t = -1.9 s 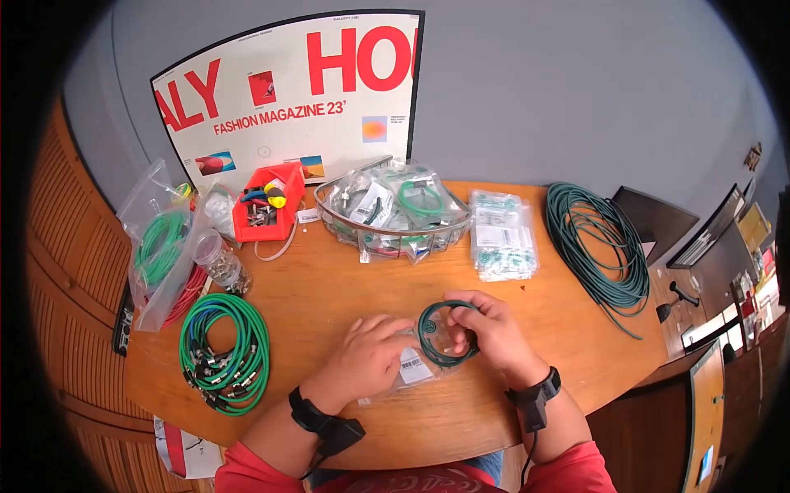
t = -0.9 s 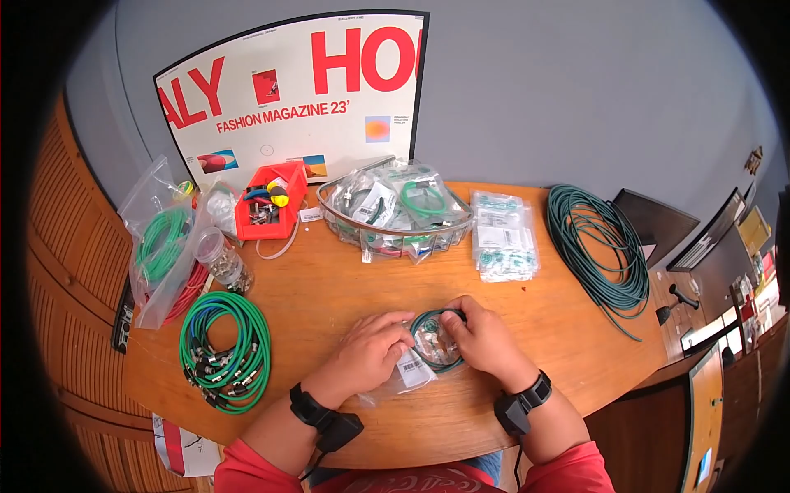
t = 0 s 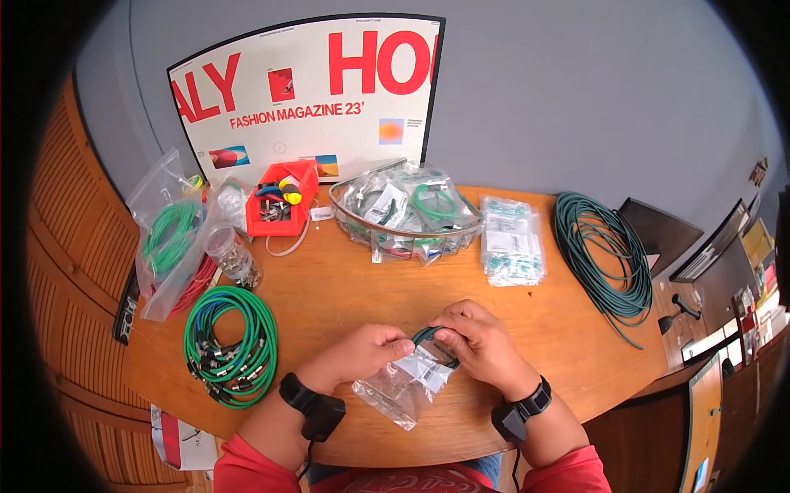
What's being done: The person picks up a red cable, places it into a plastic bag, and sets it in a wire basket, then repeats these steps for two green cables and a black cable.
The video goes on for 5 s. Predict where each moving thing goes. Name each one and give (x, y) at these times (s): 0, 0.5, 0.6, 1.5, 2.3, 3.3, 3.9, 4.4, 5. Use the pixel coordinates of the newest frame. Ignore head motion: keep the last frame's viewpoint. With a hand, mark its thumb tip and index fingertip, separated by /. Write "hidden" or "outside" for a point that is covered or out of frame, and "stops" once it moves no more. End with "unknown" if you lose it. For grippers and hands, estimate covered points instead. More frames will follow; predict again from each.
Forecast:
dark green coiled cable: (436, 348) (436, 356) (436, 362) (433, 349) (427, 347) (409, 324) (415, 352) (417, 362) (423, 387)
clear plastic bag with label: (402, 383) (410, 383) (412, 383) (421, 368) (413, 366) (408, 329) (416, 356) (426, 366) (438, 394)
left hand: (412, 346)/(412, 355) (413, 334)/(416, 348) (414, 335)/(416, 347) (410, 326)/(414, 336) (410, 329)/(415, 329) (367, 294)/(378, 295) (398, 320)/(400, 321) (410, 340)/(423, 332) (427, 375)/(435, 362)
right hand: (439, 336)/(435, 324) (438, 343)/(430, 331) (436, 348)/(428, 337) (441, 329)/(441, 326) (422, 330)/(436, 328) (451, 316)/(451, 309) (433, 334)/(437, 334) (431, 344)/(433, 336) (428, 361)/(428, 358)

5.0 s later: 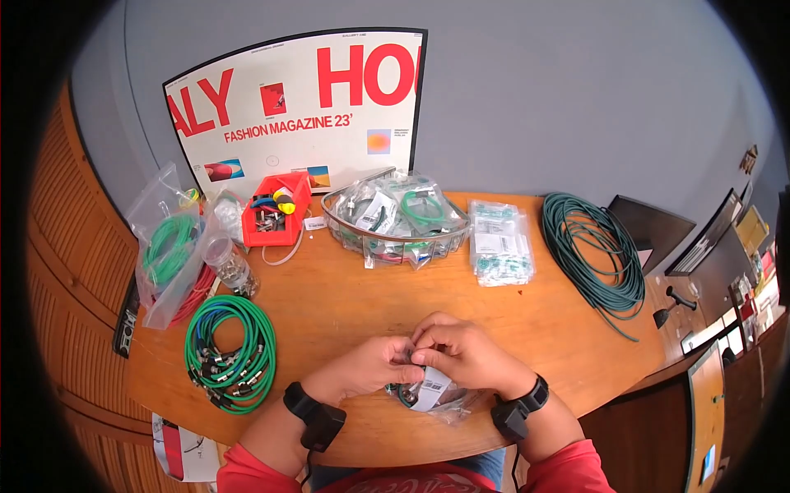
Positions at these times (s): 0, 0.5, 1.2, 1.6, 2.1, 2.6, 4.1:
dark green coiled cable: (417, 383) (428, 359) (427, 339) (410, 334) (410, 329) (413, 337) (400, 328)
clear plastic bag with label: (432, 389) (433, 360) (427, 336) (409, 328) (406, 321) (411, 341) (399, 322)
left hand: (421, 372)/(428, 360) (414, 346)/(420, 345) (402, 327)/(406, 325) (388, 316)/(397, 316) (377, 312)/(394, 300) (392, 320)/(402, 317) (391, 320)/(386, 298)
right hand: (420, 358)/(420, 355) (429, 330)/(431, 330) (447, 307)/(446, 307) (419, 334)/(424, 312) (411, 339)/(410, 315) (417, 345)/(410, 330) (424, 326)/(431, 312)

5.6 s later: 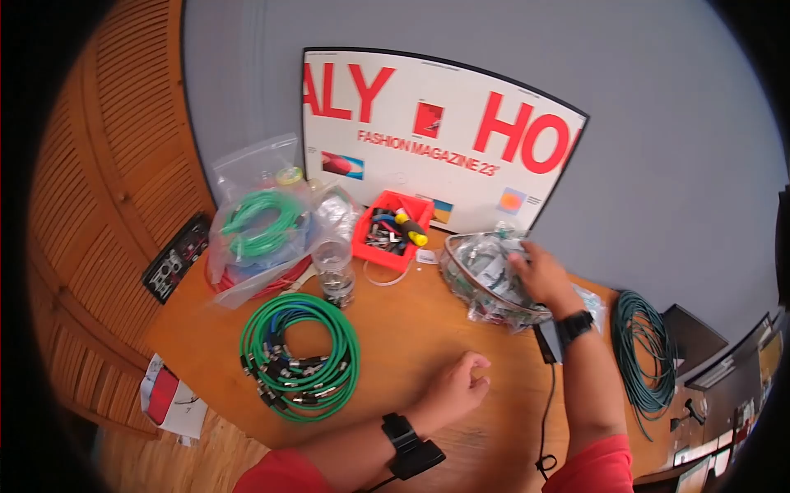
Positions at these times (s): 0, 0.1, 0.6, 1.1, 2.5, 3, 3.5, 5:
bright green cable with connectors: hidden hidden hidden hidden (551, 341) (502, 318) (511, 409) (509, 409)
left hand: (486, 379)/(482, 362) (486, 379)/(482, 362) (485, 380)/(480, 362) (462, 356)/(458, 335) (492, 347)/(501, 355) (405, 305)/(426, 309) (505, 400)/(507, 387) (507, 397)/(507, 381)
right hand: (515, 258)/(524, 248) (522, 264)/(530, 253) (494, 408)/(490, 401) (497, 407)/(494, 399) (510, 420)/(506, 395) (543, 377)/(540, 380) (508, 439)/(506, 424) (531, 394)/(517, 402)

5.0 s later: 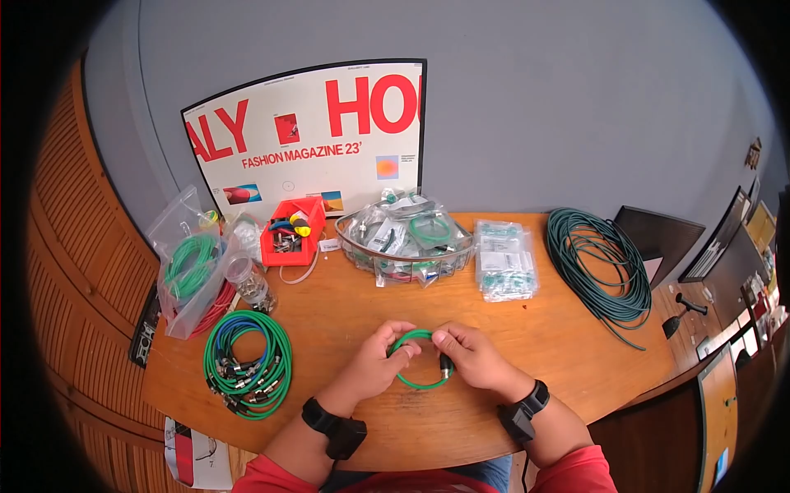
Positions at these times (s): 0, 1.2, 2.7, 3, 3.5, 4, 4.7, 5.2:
bright green cable with connectors: (421, 359) (425, 338) (431, 353) (422, 361) (420, 353) (418, 361) (425, 367) (430, 368)
left hand: (413, 346)/(413, 331) (413, 357)/(414, 354) (407, 342)/(421, 348) (408, 338)/(421, 358) (406, 335)/(417, 345) (409, 344)/(410, 349) (408, 349)/(401, 346) (411, 351)/(407, 349)
right hand: (434, 337)/(429, 349) (443, 324)/(438, 331) (438, 338)/(435, 331) (432, 346)/(425, 333) (437, 343)/(432, 324) (503, 294)/(508, 280) (503, 268)/(522, 251) (539, 250)/(547, 253)

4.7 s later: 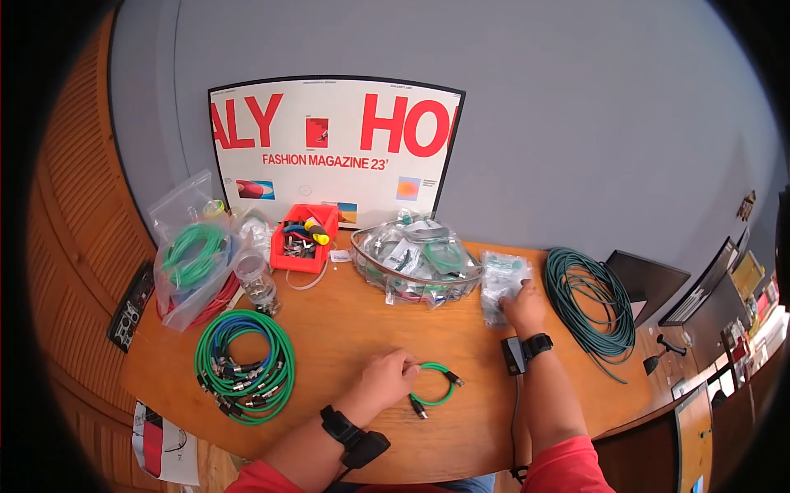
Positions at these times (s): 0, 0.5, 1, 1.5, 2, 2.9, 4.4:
clear plastic bag with label: (506, 285) (516, 283) (444, 331) (408, 334) (388, 347) (388, 357) (402, 361)
left hand: (417, 367)/(409, 363) (419, 369)/(414, 367) (418, 356)/(426, 335) (388, 328)/(393, 321) (370, 328)/(376, 324) (395, 383)/(390, 363) (402, 374)/(397, 368)
right hand: (505, 299)/(525, 284) (543, 285)/(548, 289) (465, 334)/(463, 343) (449, 370)/(464, 360) (450, 375)/(460, 368) (448, 367)/(457, 362) (434, 383)/(436, 377)

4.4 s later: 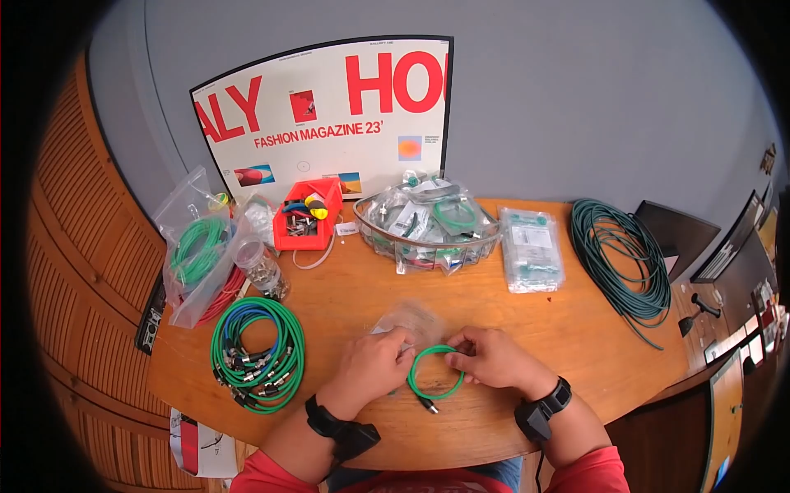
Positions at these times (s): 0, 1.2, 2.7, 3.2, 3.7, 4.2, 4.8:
bright green cable with connectors: (436, 372) (419, 337) (412, 340) (415, 339) (438, 324) (447, 320) (403, 204)
clear plastic bag with label: (405, 339) (406, 338) (415, 343) (418, 344) (436, 322) (445, 313) (411, 198)
left hand: (413, 352)/(408, 345) (387, 317)/(397, 322) (404, 325)/(414, 308) (405, 324)/(414, 311) (409, 331)/(411, 322) (415, 340)/(418, 330) (418, 343)/(422, 334)
right hand: (449, 359)/(452, 353) (446, 338)/(447, 327) (436, 348)/(433, 345) (431, 345)/(433, 350) (463, 319)/(466, 324) (480, 307)/(480, 306) (443, 182)/(446, 183)

